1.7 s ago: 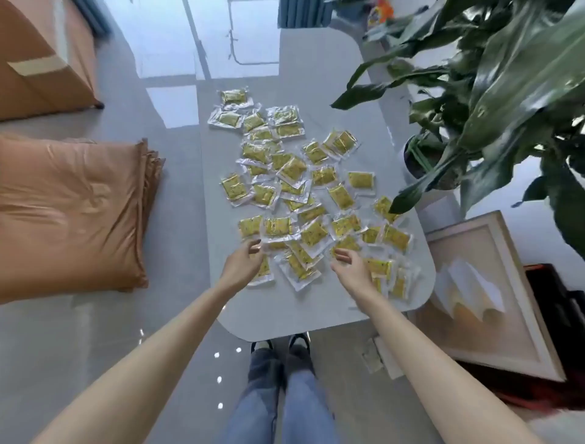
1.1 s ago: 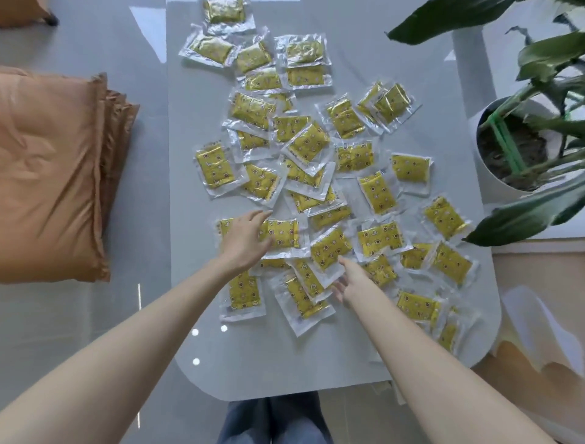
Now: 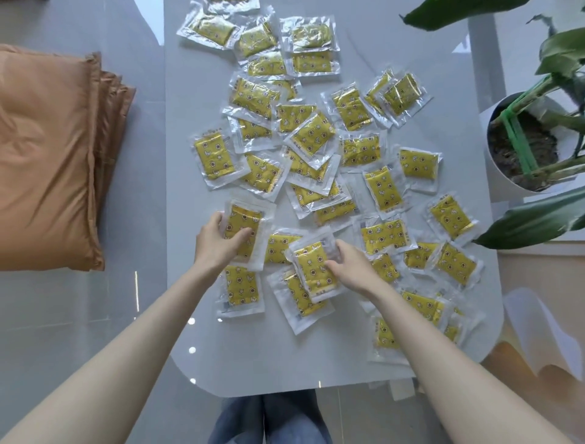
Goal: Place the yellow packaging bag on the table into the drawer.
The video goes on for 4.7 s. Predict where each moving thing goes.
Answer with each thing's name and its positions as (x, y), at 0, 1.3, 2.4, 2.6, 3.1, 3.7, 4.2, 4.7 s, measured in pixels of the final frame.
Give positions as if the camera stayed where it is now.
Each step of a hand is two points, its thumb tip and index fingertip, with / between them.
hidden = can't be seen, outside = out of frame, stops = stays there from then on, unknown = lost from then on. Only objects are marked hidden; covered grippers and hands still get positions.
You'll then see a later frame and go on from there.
white drawer with gray wood bottom: hidden hidden (156, 95) (156, 95) (156, 95) (173, 114) (142, 115) (143, 117)
yellow packet in clear wrapper: (244, 229) (187, 275) outside outside (137, 102) (144, 107) (87, 108) (73, 104)
small stack of yellow packets: (315, 266) (299, 280) outside (81, 136) (183, 118) (168, 114) (119, 122) (113, 141)
left hand: (251, 226)/(241, 224) (192, 269)/(186, 259) outside (18, 118)/outside (148, 104)/(139, 106) (153, 108)/(147, 110) (101, 116)/(91, 114) (79, 105)/(90, 109)
right hand: (325, 260)/(326, 257) (289, 273)/(310, 287) (12, 160)/(26, 160) (93, 127)/(96, 127) (187, 111)/(194, 119) (168, 99)/(184, 133) (125, 119)/(133, 121) (120, 138)/(127, 139)

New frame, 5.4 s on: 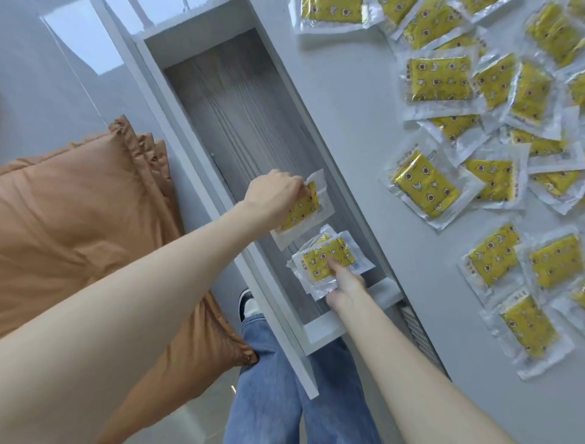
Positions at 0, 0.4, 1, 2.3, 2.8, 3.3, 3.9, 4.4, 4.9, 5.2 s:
yellow packet in clear wrapper: (301, 207) (310, 213) (304, 215) (302, 214) (321, 223) (327, 232) (327, 241) stops
small stack of yellow packets: (327, 259) (331, 262) (327, 261) (344, 278) stops
left hand: (306, 181)/(294, 188) (301, 202)/(301, 192) (309, 276)/(295, 257) (278, 230)/(269, 202) (292, 236)/(297, 216) (294, 237)/(296, 213) (285, 211)/(295, 158) unknown
right hand: (317, 257)/(325, 262) (332, 262)/(343, 273) (341, 278)/(321, 241) (334, 251)/(306, 212) (337, 257)/(319, 221) (334, 266)/(323, 228) (431, 262)/(394, 213) unknown

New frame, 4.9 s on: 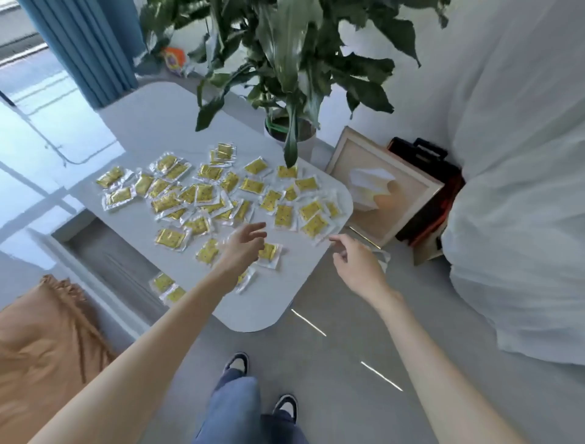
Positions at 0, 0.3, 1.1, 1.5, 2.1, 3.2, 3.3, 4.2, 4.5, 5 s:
yellow packet in clear wrapper: (284, 215) (284, 215) (284, 215) (284, 215) (283, 216) (280, 221) (280, 222) (238, 318) (178, 404) (2, 410)
yellow packets in clear wrappers: (314, 226) (314, 226) (314, 226) (312, 228) (315, 216) (308, 213) (307, 209) (284, 246) (253, 310) (166, 324)
left hand: (258, 240)/(264, 225) (294, 225)/(295, 212) (289, 222)/(279, 220) (287, 214)/(271, 214) (288, 219)/(272, 222) (283, 225)/(276, 229) (282, 225)/(275, 229) (245, 317)/(233, 323) (186, 403)/(170, 407) (15, 411)/outside
right hand: (338, 252)/(327, 237) (362, 227)/(352, 215) (325, 217)/(315, 209) (317, 228)/(304, 217) (318, 215)/(317, 214) (311, 212)/(308, 208) (310, 210)/(307, 206) (277, 253)/(272, 247) (241, 319)/(240, 307) (152, 331)/(158, 321)

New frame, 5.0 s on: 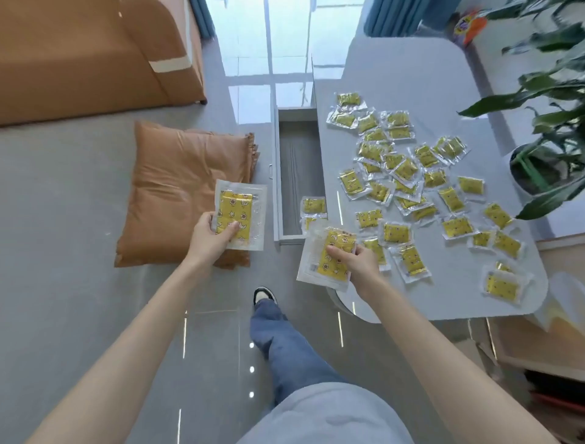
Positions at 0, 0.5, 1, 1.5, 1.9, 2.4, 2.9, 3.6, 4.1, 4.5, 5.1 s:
yellow packet in clear wrapper: (236, 215) (239, 141) (265, 133) (300, 174) (314, 183) stops
yellow packets in clear wrappers: (335, 254) (310, 202) (291, 200) (304, 218) (315, 215) (319, 214) (311, 197) (314, 175) (310, 171) stops
left hand: (237, 221)/(227, 215) (235, 145)/(233, 141) (261, 133)/(263, 131) (296, 169)/(298, 169) (310, 179)/(313, 174) (308, 181)/(316, 172) (307, 186)/(307, 184) (309, 165)/(307, 165) (304, 150)/(308, 149) (285, 136)/(294, 134) (287, 190)/(303, 188)
right hand: (327, 250)/(331, 246) (302, 194)/(307, 196) (286, 190)/(291, 192) (302, 202)/(308, 216) (316, 201)/(318, 213) (319, 206)/(319, 209) (313, 194)/(315, 199) (315, 185)/(318, 182) (311, 172)/(312, 169) (303, 170)/(303, 164) (322, 272)/(325, 262)

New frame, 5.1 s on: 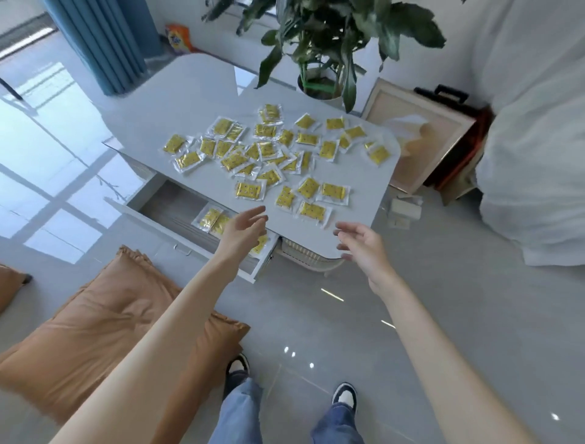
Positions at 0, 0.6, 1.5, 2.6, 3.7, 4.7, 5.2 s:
yellow packet in clear wrapper: (328, 149) (328, 149) (328, 149) (330, 147) (329, 154) (370, 164) (364, 254)
yellow packets in clear wrappers: (378, 154) (378, 154) (378, 154) (380, 146) (376, 146) (396, 139) (377, 224)
left hand: (262, 217)/(266, 206) (403, 191)/(397, 181) (376, 132)/(369, 131) (337, 146)/(329, 145) (338, 151)/(323, 153) (376, 156)/(367, 160) (372, 246)/(359, 251)
right hand: (340, 234)/(336, 226) (489, 208)/(483, 201) (416, 124)/(407, 121) (378, 145)/(377, 142) (375, 153)/(371, 141) (396, 139)/(389, 140) (380, 220)/(369, 218)

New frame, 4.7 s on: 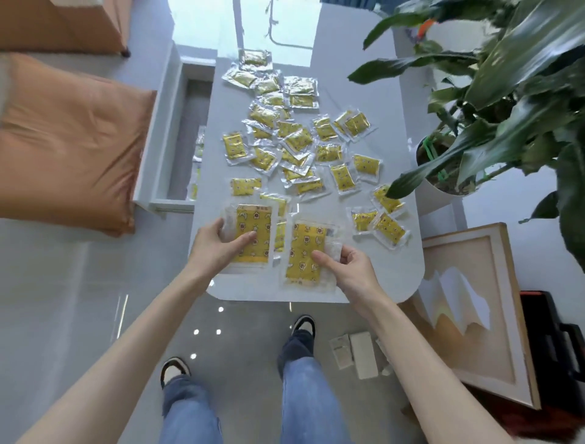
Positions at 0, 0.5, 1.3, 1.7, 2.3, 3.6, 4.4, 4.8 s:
yellow packet in clear wrapper: (252, 233) (6, 257) outside (28, 50) (121, 54) (216, 111) (210, 109) (210, 109)
yellow packets in clear wrappers: (306, 252) (103, 261) (80, 124) (103, 105) (147, 105) (210, 124) stops
left hand: (257, 233)/(249, 225) (10, 257)/(10, 245) outside (26, 40)/(29, 44) (118, 41)/(119, 48) (210, 104)/(219, 96) (136, 83)/(148, 86) (45, 42)/(72, 47)
right hand: (311, 255)/(312, 247) (109, 267)/(124, 254) (88, 131)/(100, 131) (106, 115)/(115, 118) (145, 115)/(151, 120) (207, 138)/(209, 141) (155, 116)/(157, 116) (84, 104)/(88, 101)

